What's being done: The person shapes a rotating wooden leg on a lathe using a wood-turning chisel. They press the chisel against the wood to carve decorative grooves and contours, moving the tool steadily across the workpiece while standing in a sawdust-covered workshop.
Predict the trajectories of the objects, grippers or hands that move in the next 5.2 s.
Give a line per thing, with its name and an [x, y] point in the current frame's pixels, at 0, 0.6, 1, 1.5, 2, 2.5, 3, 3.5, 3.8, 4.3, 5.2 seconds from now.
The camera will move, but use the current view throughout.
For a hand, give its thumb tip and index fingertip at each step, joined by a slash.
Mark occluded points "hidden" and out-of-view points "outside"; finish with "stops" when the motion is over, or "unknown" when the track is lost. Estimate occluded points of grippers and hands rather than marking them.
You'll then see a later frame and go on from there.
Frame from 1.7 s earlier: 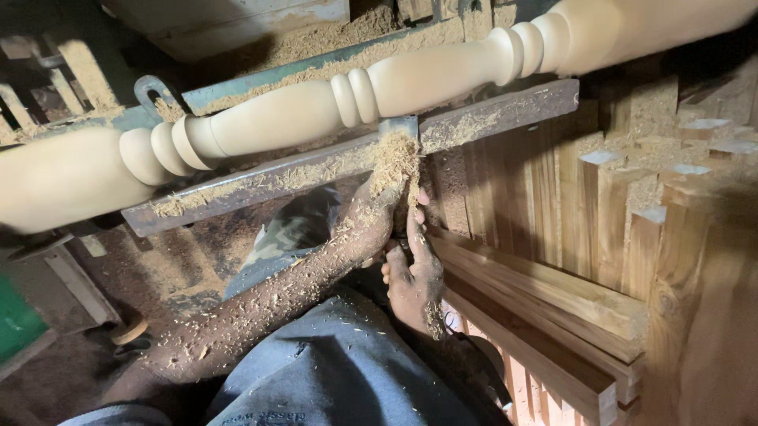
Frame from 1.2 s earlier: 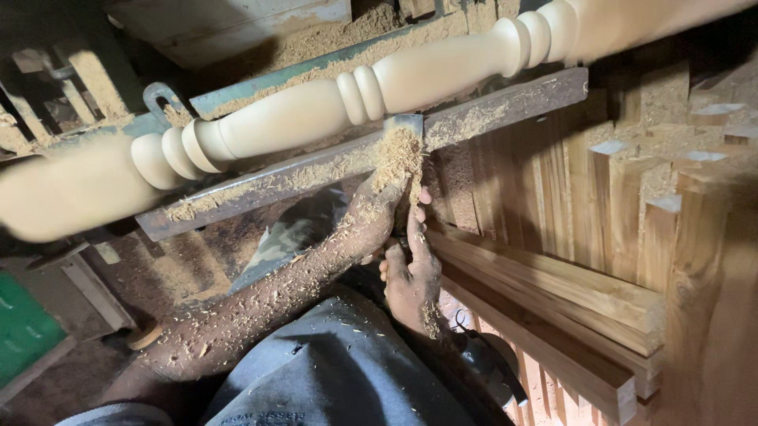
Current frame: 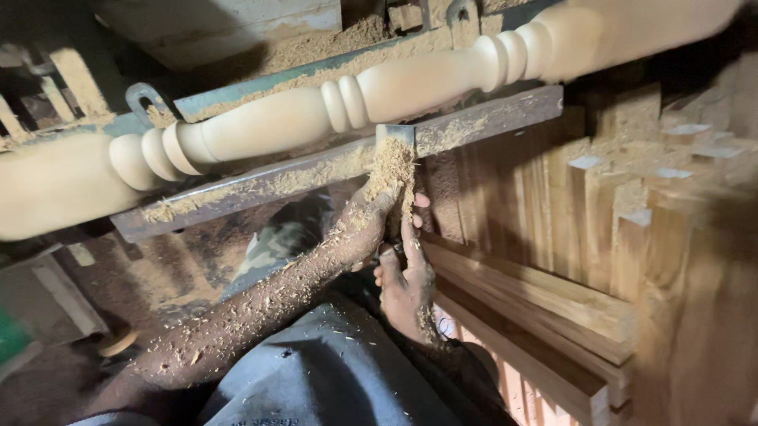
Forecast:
wide flat chisel with pale wooden handle: [396, 201] [447, 186] [459, 184] [461, 179] [470, 174] [477, 170] [474, 172] [454, 178] [449, 181] [430, 212] [477, 171]
left hand: [392, 183]/[410, 192] [444, 161]/[469, 174] [452, 167]/[471, 173] [453, 159]/[468, 167] [464, 155]/[481, 163] [471, 149]/[489, 162] [468, 153]/[488, 168] [449, 159]/[470, 174] [444, 162]/[462, 175] [462, 245]/[475, 224] [468, 146]/[492, 170]
right hand: [386, 255]/[406, 215] [453, 229]/[463, 191] [465, 225]/[473, 186] [466, 218]/[476, 182] [479, 218]/[484, 179] [482, 213]/[492, 173] [480, 214]/[488, 176] [462, 223]/[469, 185] [455, 225]/[464, 185] [463, 238]/[469, 216] [486, 210]/[493, 179]

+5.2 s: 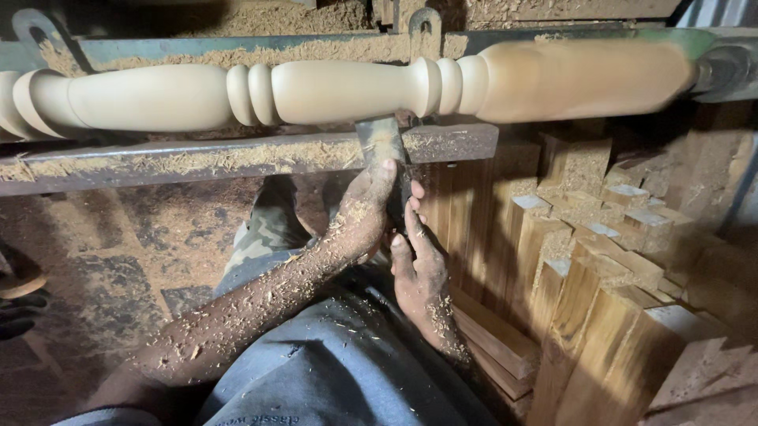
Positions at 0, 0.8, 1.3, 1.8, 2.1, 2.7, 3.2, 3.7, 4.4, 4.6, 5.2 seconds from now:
wide flat chisel with pale wooden handle: [394, 189] [380, 191] [361, 195] [355, 198] [351, 201] [334, 205] [326, 207] [318, 207] [317, 209] [314, 209] [381, 244]
left hand: [386, 162]/[411, 191] [372, 164]/[396, 193] [352, 168]/[377, 197] [346, 169]/[369, 196] [340, 172]/[364, 199] [324, 179]/[348, 189] [315, 179]/[339, 197] [305, 179]/[328, 188] [304, 190]/[323, 207] [305, 189]/[321, 198] [336, 134]/[331, 64]
right hand: [396, 235]/[413, 200] [379, 238]/[397, 201] [359, 245]/[379, 205] [352, 246]/[373, 208] [348, 247]/[367, 208] [330, 252]/[352, 212] [321, 256]/[343, 215] [309, 255]/[334, 215] [304, 258]/[329, 217] [300, 261]/[323, 221] [360, 283]/[392, 257]

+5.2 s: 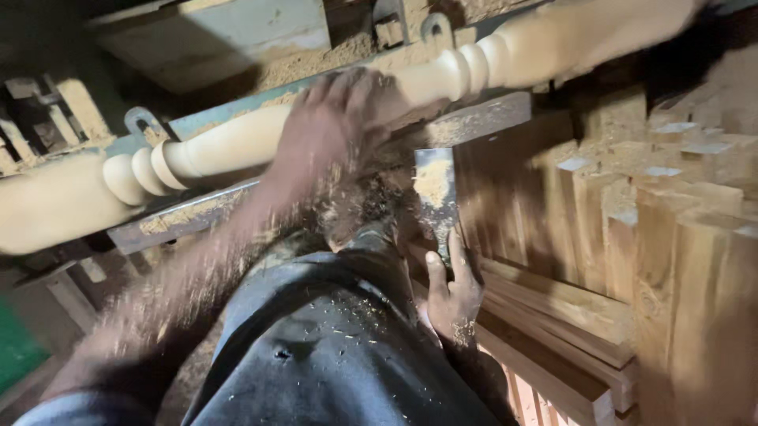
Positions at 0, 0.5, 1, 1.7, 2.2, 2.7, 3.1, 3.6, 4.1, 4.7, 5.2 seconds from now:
wide flat chisel with pale wooden handle: [441, 219] [449, 195] [444, 178] [452, 172] [397, 213] [114, 289] outside outside outside hidden hidden
dark round-nosed steel gouge: hidden hidden hidden hidden hidden hidden outside outside outside [12, 407] [195, 272]
left hand: [388, 123]/[376, 67] [413, 114]/[421, 88] [427, 169]/[436, 173] [431, 163]/[443, 167] [322, 180]/[355, 192] [153, 330]/[158, 318] outside outside outside outside [185, 231]/[221, 220]
right hand: [430, 257]/[454, 230] [451, 230]/[460, 195] [453, 215]/[459, 179] [460, 211]/[467, 174] [421, 248]/[430, 217] [142, 308]/[126, 282] outside outside outside [77, 405]/[87, 379] [233, 306]/[238, 265]

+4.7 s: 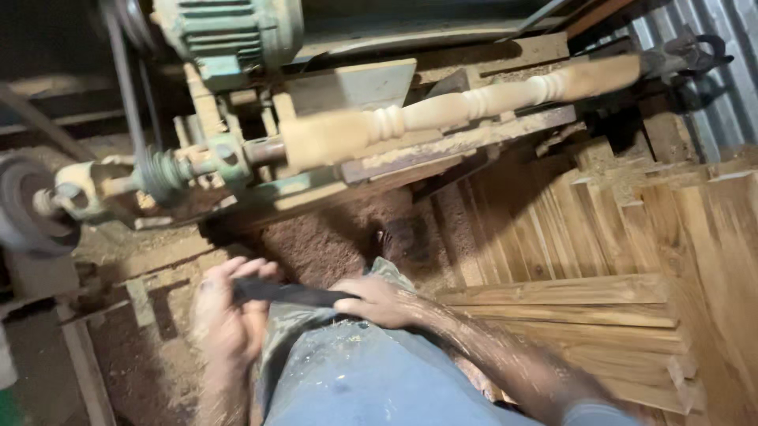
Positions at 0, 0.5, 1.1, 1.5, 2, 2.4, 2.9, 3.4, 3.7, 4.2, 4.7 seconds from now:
dark round-nosed steel gouge: [296, 295] [455, 192] [455, 167] [457, 163] [455, 159] [455, 161] [452, 164] [457, 167] [460, 166] [467, 160] [467, 157]
left hand: [212, 277]/[235, 267] [437, 171]/[446, 175] [440, 156]/[449, 167] [438, 152]/[448, 163] [436, 152]/[446, 160] [434, 152]/[445, 161] [435, 155]/[445, 168] [446, 154]/[452, 168] [445, 155]/[453, 167] [448, 151]/[453, 159] [446, 150]/[452, 157]
right hand: [338, 308]/[330, 296] [459, 233]/[463, 202] [461, 213]/[463, 189] [466, 209]/[464, 185] [469, 203]/[464, 182] [469, 205]/[464, 184] [458, 211]/[458, 189] [456, 217]/[461, 195] [463, 214]/[466, 195] [476, 205]/[473, 186] [480, 198]/[475, 182]

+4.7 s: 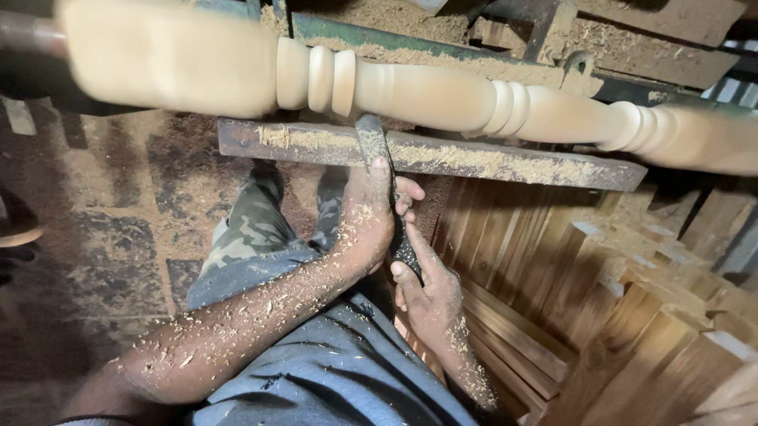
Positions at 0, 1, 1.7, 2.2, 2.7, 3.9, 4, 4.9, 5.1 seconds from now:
dark round-nosed steel gouge: [392, 204] [491, 282] [613, 233] [613, 222] [604, 225] [284, 308] [162, 324] outside outside
left hand: [379, 159]/[392, 169] [473, 230]/[490, 248] [602, 192]/[601, 203] [607, 188]/[601, 206] [609, 191]/[598, 213] [238, 273]/[270, 253] [83, 296]/[150, 268] outside outside
right hand: [391, 264]/[411, 221] [457, 330]/[479, 296] [574, 277]/[586, 248] [565, 272]/[581, 243] [551, 273]/[568, 248] [345, 337]/[322, 285] [249, 351]/[216, 299] outside outside

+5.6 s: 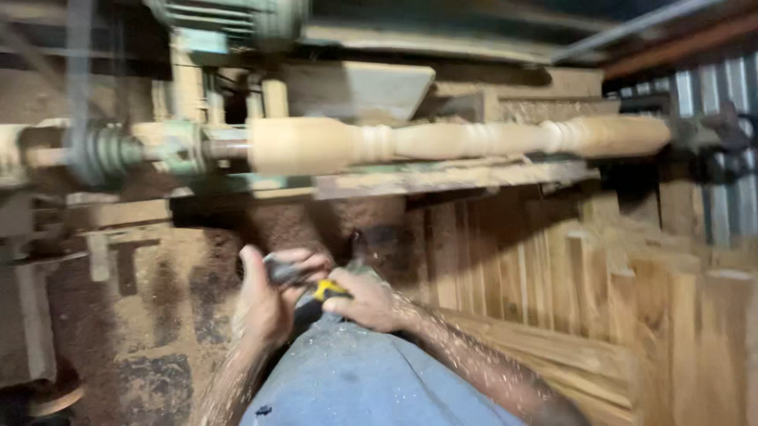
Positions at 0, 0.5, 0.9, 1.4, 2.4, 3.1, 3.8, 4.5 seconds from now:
narrow chisel with yellow and black handle: [320, 286] [438, 229] [430, 221] [431, 219] [430, 221] [430, 223] [436, 224] [555, 231]
left hand: [243, 252]/[301, 253] [435, 208]/[444, 215] [426, 202]/[434, 215] [428, 196]/[443, 217] [426, 196]/[441, 217] [426, 199]/[440, 216] [431, 201]/[440, 214] [546, 214]/[551, 221]
right hand: [326, 309]/[311, 275] [434, 238]/[430, 226] [431, 229]/[426, 219] [430, 229]/[426, 215] [427, 231]/[427, 216] [429, 232]/[428, 218] [434, 232]/[431, 221] [563, 236]/[560, 218]

